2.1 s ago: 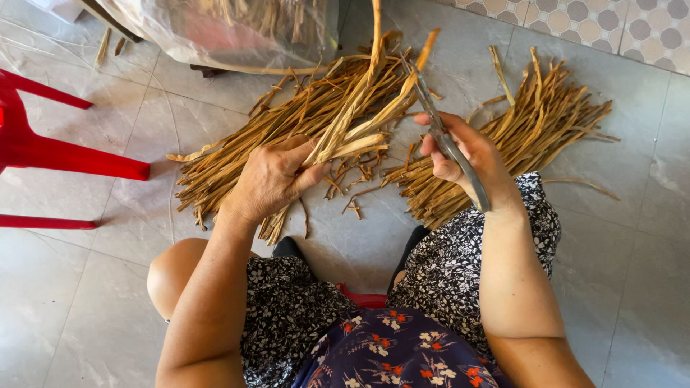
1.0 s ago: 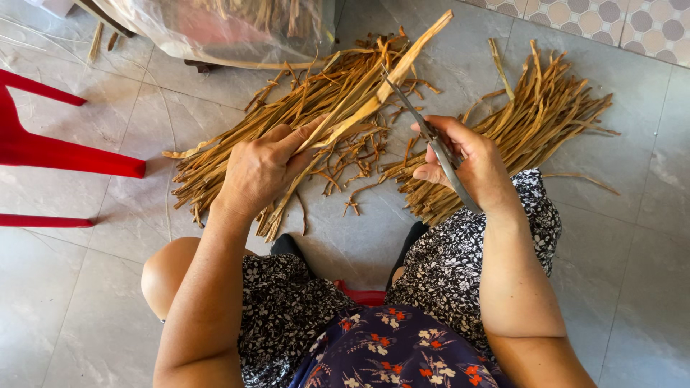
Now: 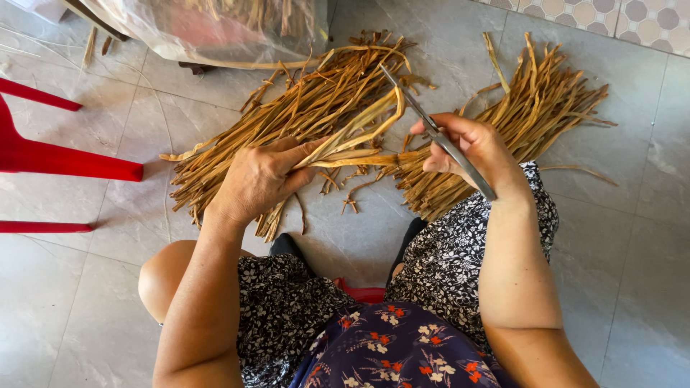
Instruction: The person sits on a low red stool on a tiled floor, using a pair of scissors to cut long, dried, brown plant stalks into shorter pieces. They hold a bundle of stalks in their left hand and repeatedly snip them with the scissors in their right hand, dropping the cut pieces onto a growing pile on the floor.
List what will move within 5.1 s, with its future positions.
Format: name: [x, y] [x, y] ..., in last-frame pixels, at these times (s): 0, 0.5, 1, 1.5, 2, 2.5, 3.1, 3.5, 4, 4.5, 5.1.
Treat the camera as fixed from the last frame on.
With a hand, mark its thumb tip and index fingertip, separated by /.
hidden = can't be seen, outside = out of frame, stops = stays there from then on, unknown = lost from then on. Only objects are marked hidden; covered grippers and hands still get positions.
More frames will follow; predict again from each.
grey-handled metal scissors: [433, 129] [441, 119] [405, 121] [376, 127] [382, 117] [646, 165] [678, 160] [626, 144] [543, 126] [525, 108] [524, 97]
bundle of dried stalks: [318, 154] [265, 123] [268, 126] [279, 100] [344, 84] [515, 144] [498, 160] hidden hidden hidden hidden
left hand: [311, 171]/[324, 139] [276, 138]/[275, 155] [276, 141]/[273, 161] [279, 93]/[306, 101] [356, 119]/[354, 76] [435, 189]/[433, 171] [472, 199]/[459, 176] [448, 188]/[438, 172] [267, 171]/[252, 154] [262, 162]/[257, 156] [280, 167]/[271, 163]
right hand: [429, 149]/[420, 123] [436, 155]/[419, 122] [402, 156]/[385, 125] [355, 176]/[359, 123] [356, 150]/[381, 97] [652, 106]/[649, 109] outside [652, 119]/[633, 120] [556, 111]/[545, 99] [526, 101]/[521, 90] [519, 92]/[517, 82]

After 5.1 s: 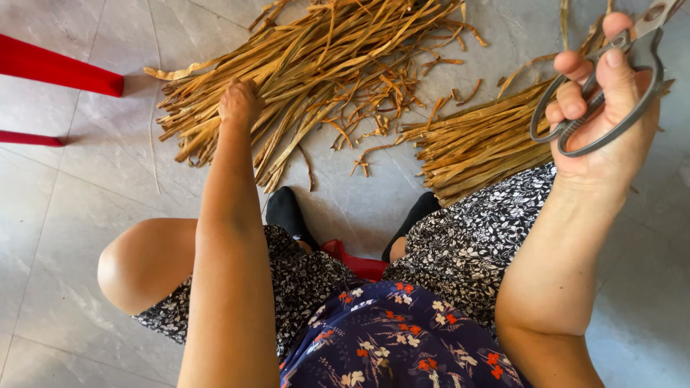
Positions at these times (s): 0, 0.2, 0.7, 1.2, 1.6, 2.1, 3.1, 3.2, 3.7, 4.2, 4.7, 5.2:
grey-handled metal scissors: [615, 70] [619, 74] [645, 61] [648, 72] [510, 119] [580, 149] [639, 104] outside [644, 162] [589, 86] outside [587, 97]
bundle of dried stalks: hidden [273, 82] [258, 60] [260, 70] [399, 89] [552, 101] [459, 115] [450, 126] [440, 126] [455, 125] [436, 132] [447, 131]
left hand: [264, 99]/[253, 92] [254, 91]/[252, 97] [262, 78]/[254, 85] outside outside/[393, 10] [471, 178]/[474, 45] [455, 162]/[446, 157] [446, 170]/[429, 176] [439, 162]/[424, 164] [443, 176]/[417, 178] [431, 178]/[417, 174] [426, 172]/[415, 168]
right hand: [612, 62]/[611, 47] [618, 66]/[615, 51] [654, 45]/[648, 29] [647, 49]/[654, 19] [448, 179]/[540, 64] [543, 129]/[564, 46] [538, 100]/[652, 63] [579, 92]/outside [578, 113]/[670, 99] [519, 110]/[593, 58] [643, 73]/outside [513, 103]/[586, 71]

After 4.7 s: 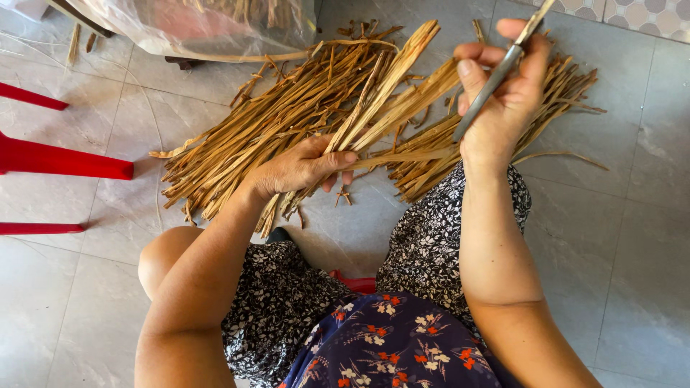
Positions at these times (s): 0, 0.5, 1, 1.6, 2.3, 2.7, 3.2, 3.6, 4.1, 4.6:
grey-handled metal scissors: [509, 59] [436, 81] [544, 58] [449, 76] [416, 83] [450, 81] [496, 75] [448, 86] [531, 74] [386, 110]
bundle of dried stalks: [356, 127] [360, 124] [328, 117] [364, 128] [365, 132] [382, 123] [377, 95] [275, 93] [214, 125] [273, 105]
left hand: [355, 157]/[356, 165] [355, 156]/[355, 161] [334, 139]/[335, 140] [357, 164]/[369, 159] [366, 130]/[369, 98] [388, 156]/[384, 98] [303, 63]/[337, 79] [138, 21]/[159, 32] [132, 37]/[154, 29] [289, 99]/[307, 97]
right hand: [465, 61]/[508, 38] [397, 97]/[423, 64] [498, 48]/[531, 33] [416, 92]/[415, 55] [374, 106]/[392, 60] [405, 86]/[420, 37] [437, 92]/[461, 50] [404, 122]/[418, 83] [501, 63]/[523, 48] [367, 150]/[382, 95]

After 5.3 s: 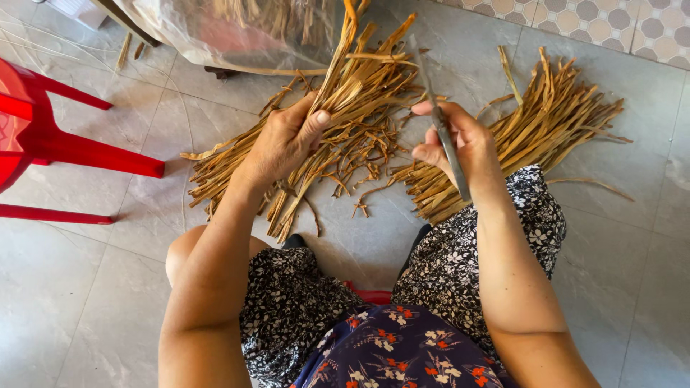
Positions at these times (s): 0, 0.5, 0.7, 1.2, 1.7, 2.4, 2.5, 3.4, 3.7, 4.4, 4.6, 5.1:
grey-handled metal scissors: [439, 119] [420, 134] [415, 131] [466, 112] [444, 122] [442, 132] [437, 134] [423, 124] [438, 117] [412, 133] [413, 125] [460, 98]
bundle of dried stalks: [329, 102] [340, 111] [341, 112] [329, 115] [338, 129] [344, 130] [344, 137] [302, 119] [303, 122] [284, 115] [300, 125] [246, 110]
left hand: [328, 110]/[334, 108] [340, 128]/[337, 98] [341, 127]/[338, 98] [332, 124]/[327, 116] [341, 142]/[342, 133] [340, 146]/[338, 124] [348, 151]/[344, 131] [307, 120]/[304, 141] [305, 128]/[302, 150] [285, 113]/[315, 106] [300, 125]/[333, 123] [226, 78]/[269, 63]
right hand: [409, 154]/[418, 113] [399, 167]/[405, 122] [399, 164]/[403, 124] [435, 138]/[441, 108] [422, 147]/[424, 118] [425, 161]/[422, 132] [420, 158]/[417, 130] [415, 145]/[400, 125] [421, 130]/[413, 117] [414, 146]/[392, 137] [420, 132]/[389, 126] [457, 105]/[436, 100]

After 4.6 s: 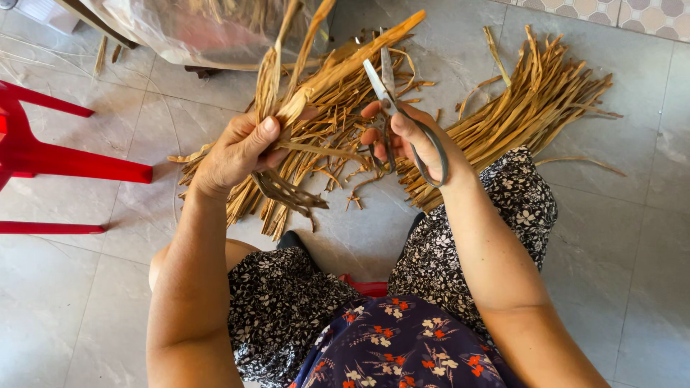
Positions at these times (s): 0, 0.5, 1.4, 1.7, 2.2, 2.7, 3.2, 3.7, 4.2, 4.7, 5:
grey-handled metal scissors: [392, 112] [439, 80] [415, 100] [417, 98] [421, 94] [383, 101] [423, 103] [659, 130] [681, 130] [600, 141] [550, 120]
bundle of dried stalks: [275, 121] [215, 109] [240, 111] [245, 109] [255, 108] [283, 93] [388, 109] [520, 119] [486, 141] hidden hidden
left hand: [274, 121]/[310, 116] [190, 78]/[235, 57] [230, 88]/[272, 80] [246, 92]/[282, 88] [262, 96]/[286, 110] [289, 51]/[305, 60] [393, 118]/[385, 62] [462, 162]/[450, 148] [451, 180]/[442, 167] [420, 178]/[406, 160] [285, 156]/[267, 147]
right hand: [399, 119]/[369, 115] [435, 88]/[415, 84] [394, 117]/[394, 94] [394, 116]/[397, 96] [408, 115]/[402, 98] [357, 136]/[374, 80] [383, 110]/[396, 73] [688, 77]/[681, 89] outside [628, 106]/[604, 109] [568, 91]/[548, 101]

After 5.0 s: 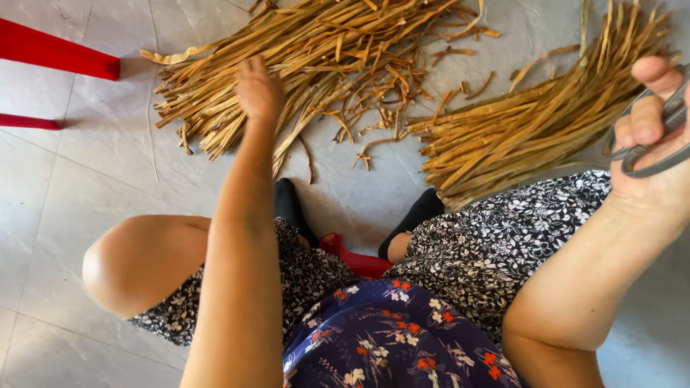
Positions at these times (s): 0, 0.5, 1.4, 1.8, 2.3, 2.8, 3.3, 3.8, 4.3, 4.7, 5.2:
grey-handled metal scissors: [658, 124] [628, 55] [643, 63] [657, 80] [667, 79] [507, 71] [506, 101] [687, 111] [641, 125] [652, 98] [641, 106]
bundle of dried stalks: hidden hidden [233, 47] [228, 10] [221, 1] [380, 69] [413, 96] [600, 92] [528, 106] [500, 119] [471, 113]
left hand: [280, 74]/[257, 57] [224, 81]/[209, 32] [219, 69]/[213, 61] outside/[260, 3] outside outside outside/[397, 15] [465, 78]/[430, 115] [500, 160]/[487, 126] [489, 161]/[479, 140] [467, 145]/[472, 107]
right hand: outside/[670, 98] [611, 62]/[624, 38] [625, 60]/[645, 23] [647, 61]/[681, 16] [655, 61]/outside [446, 133]/[513, 24] [472, 158]/[512, 20] [595, 131]/[639, 50] [594, 151]/[563, 53] [597, 107]/[616, 26] [592, 103]/[628, 37]

